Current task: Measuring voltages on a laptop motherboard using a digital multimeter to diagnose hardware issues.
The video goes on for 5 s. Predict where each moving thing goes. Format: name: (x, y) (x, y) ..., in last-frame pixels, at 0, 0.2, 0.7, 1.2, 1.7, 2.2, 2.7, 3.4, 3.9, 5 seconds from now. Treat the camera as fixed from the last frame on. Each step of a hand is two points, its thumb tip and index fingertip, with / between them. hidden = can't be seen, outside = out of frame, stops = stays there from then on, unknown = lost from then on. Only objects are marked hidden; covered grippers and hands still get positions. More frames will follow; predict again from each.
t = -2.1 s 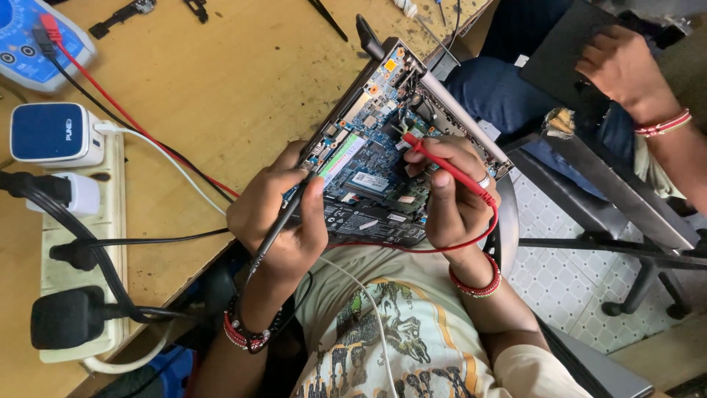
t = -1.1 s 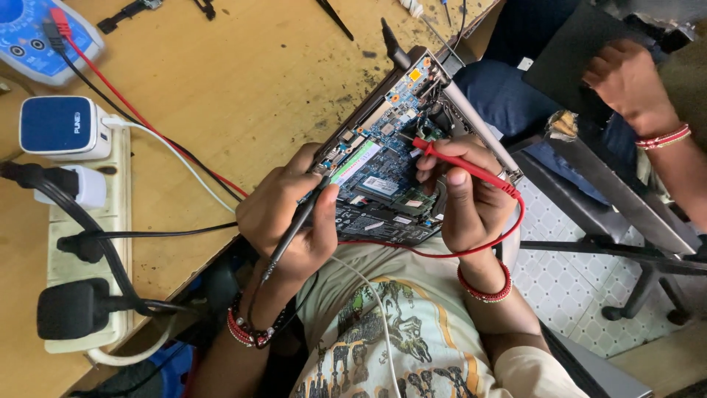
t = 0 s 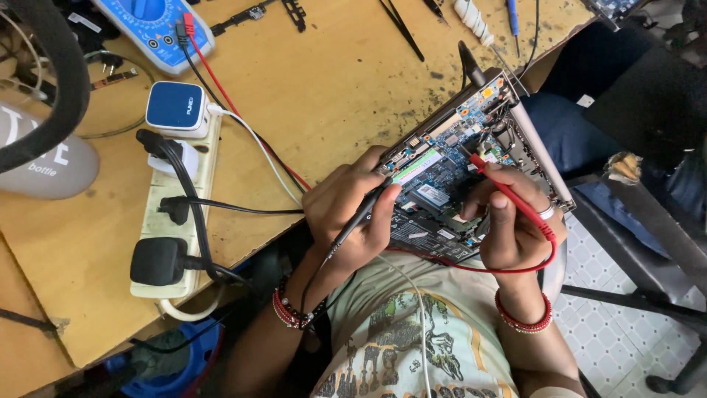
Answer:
opened laptop with exposed motherboard: (458, 175) (458, 176) (455, 173) (460, 176) (466, 181) (470, 187) (468, 188) stops
red multimeter probe: (510, 196) (510, 195) (505, 193) (514, 199) (548, 206) (540, 210) (533, 220) (538, 212) (532, 211) (527, 213)
left hand: (397, 184)/(384, 182) (400, 184)/(384, 183) (396, 181)/(383, 182) (398, 186)/(386, 184) (402, 192)/(388, 189) (407, 199)/(394, 193) (409, 199)/(394, 191) (402, 200)/(386, 195) stops
right hand: (497, 194)/(487, 168) (498, 195)/(489, 167) (491, 194)/(482, 168) (502, 199)/(491, 171) (549, 213)/(528, 183) (535, 214)/(524, 191) (523, 221)/(514, 196) (534, 220)/(521, 197) (530, 218)/(516, 196) (518, 210)/(512, 194)

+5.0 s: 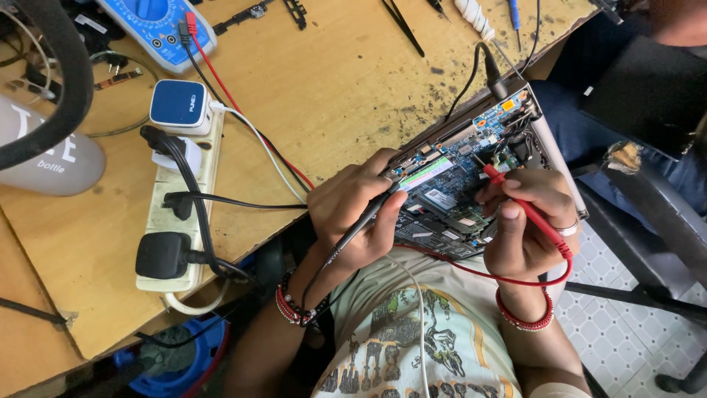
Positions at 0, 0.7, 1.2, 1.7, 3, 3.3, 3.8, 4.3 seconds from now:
right hand: (517, 204)/(511, 188) (514, 201)/(509, 188) (508, 203)/(505, 187) (499, 200)/(502, 186) (506, 194)/(508, 180) stops

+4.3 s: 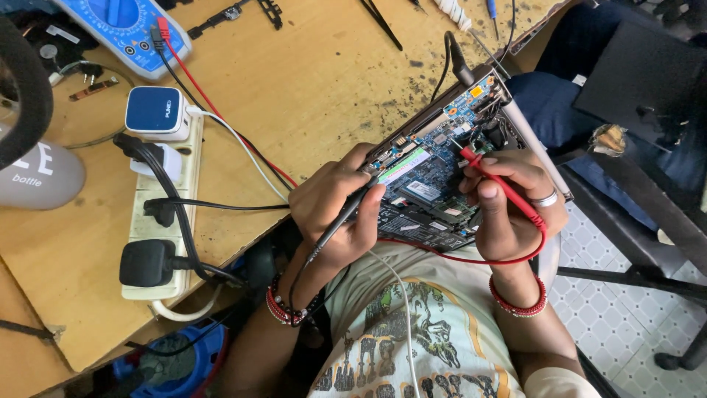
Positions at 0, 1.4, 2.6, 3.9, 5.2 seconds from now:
red multimeter probe: (500, 185) (491, 183) stops
right hand: (486, 182)/(488, 166) (471, 182)/(483, 168) (465, 185)/(468, 173) stops

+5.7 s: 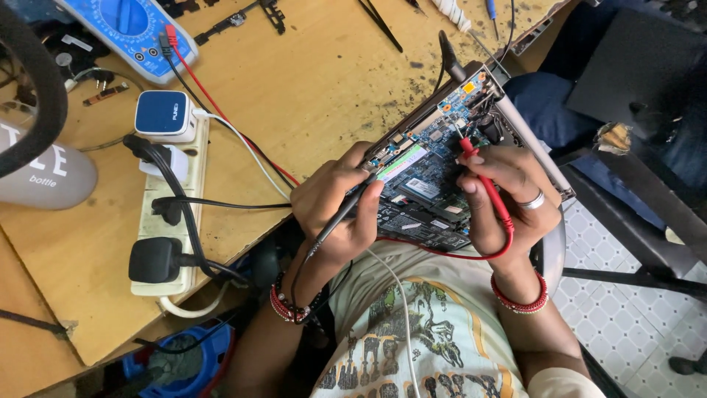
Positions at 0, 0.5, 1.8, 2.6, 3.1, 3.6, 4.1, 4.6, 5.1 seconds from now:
red multimeter probe: (485, 180) (485, 180) (492, 181) (541, 140) (498, 176) (493, 177) (489, 178) stops
right hand: (463, 178)/(468, 167) (462, 179)/(466, 165) (471, 181)/(474, 166) (520, 127)/(539, 118) (477, 154)/(482, 154) (474, 153)/(479, 155) (471, 156)/(478, 155) (471, 155)/(476, 159) (470, 163)/(481, 166)

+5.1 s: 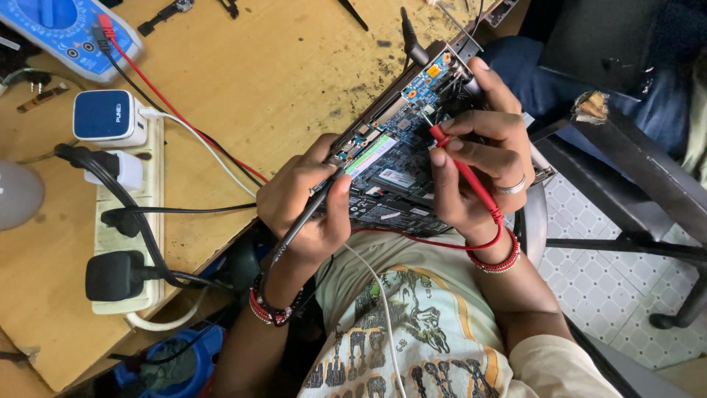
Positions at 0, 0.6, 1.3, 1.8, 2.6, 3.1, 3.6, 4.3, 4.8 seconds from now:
red multimeter probe: (464, 170) (460, 169) (453, 172) stops
right hand: (442, 151)/(454, 154) (441, 149)/(450, 150) (437, 150)/(448, 156) (437, 146)/(444, 159) (435, 148)/(436, 154) stops

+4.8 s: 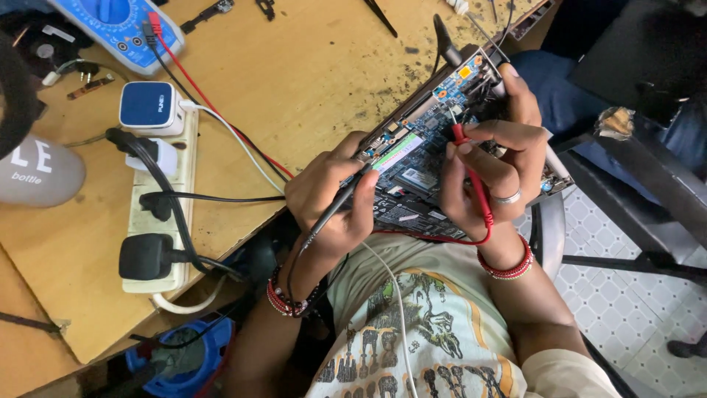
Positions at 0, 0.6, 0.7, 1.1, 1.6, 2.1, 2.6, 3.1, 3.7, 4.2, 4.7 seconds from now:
red multimeter probe: (472, 172) (477, 173) (477, 173) (477, 172) (477, 170) (479, 159) stops
right hand: (461, 147)/(465, 153) (464, 149)/(472, 153) (463, 151)/(471, 152) (463, 152)/(473, 153) (463, 148)/(467, 149) (463, 139)/(466, 140) stops

